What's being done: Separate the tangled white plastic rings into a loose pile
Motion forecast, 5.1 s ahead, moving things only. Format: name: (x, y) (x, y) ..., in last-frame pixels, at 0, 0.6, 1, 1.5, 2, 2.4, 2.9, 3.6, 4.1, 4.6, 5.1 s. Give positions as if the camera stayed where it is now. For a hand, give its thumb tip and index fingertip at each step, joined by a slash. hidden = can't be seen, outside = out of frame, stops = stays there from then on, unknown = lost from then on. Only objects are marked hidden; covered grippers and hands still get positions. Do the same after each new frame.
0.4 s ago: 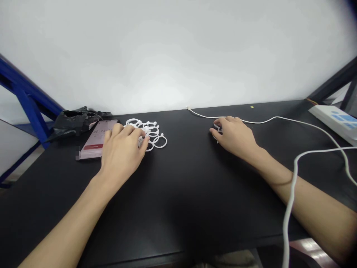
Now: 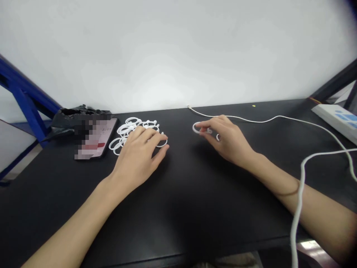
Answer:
white plastic ring: (200, 127) (182, 147) (178, 150) (183, 146) (182, 148) hidden hidden hidden hidden hidden hidden
white plastic ring: (220, 137) (220, 137) (220, 137) (220, 137) (220, 137) (220, 137) (219, 142) (211, 144) (204, 140) (194, 152) (182, 158)
left hand: (165, 145)/(166, 139) (178, 157)/(179, 157) (171, 145)/(175, 140) (185, 158)/(183, 156) (182, 156)/(184, 157) (137, 134)/(132, 140) (129, 136)/(124, 140) (125, 126)/(122, 127) (161, 145)/(161, 148) (186, 163)/(182, 160) (177, 151)/(179, 151)
right hand: (202, 133)/(196, 128) (191, 150)/(186, 140) (190, 155)/(182, 146) (193, 149)/(191, 146) (193, 148)/(190, 147) (203, 134)/(200, 128) (211, 129)/(217, 123) (211, 133)/(211, 134) (198, 140)/(201, 133) (188, 160)/(195, 153) (190, 162)/(185, 150)

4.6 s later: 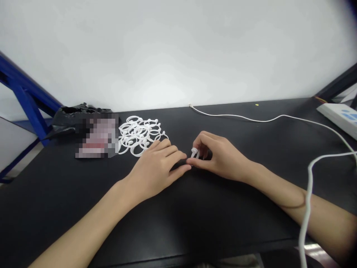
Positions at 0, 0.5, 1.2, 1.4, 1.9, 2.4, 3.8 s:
white plastic ring: (195, 153) (183, 159) (182, 155) (181, 153) (177, 148) hidden hidden
left hand: (187, 164)/(183, 161) (177, 152)/(180, 152) (178, 152)/(181, 147) (186, 161)/(184, 143) (181, 153)/(179, 139) (132, 128)/(119, 127) (196, 187)/(195, 157)
right hand: (189, 161)/(196, 153) (191, 163)/(186, 151) (193, 159)/(184, 155) (194, 155)/(187, 154) (193, 152)/(185, 139) (190, 152)/(185, 139) (198, 144)/(198, 134)

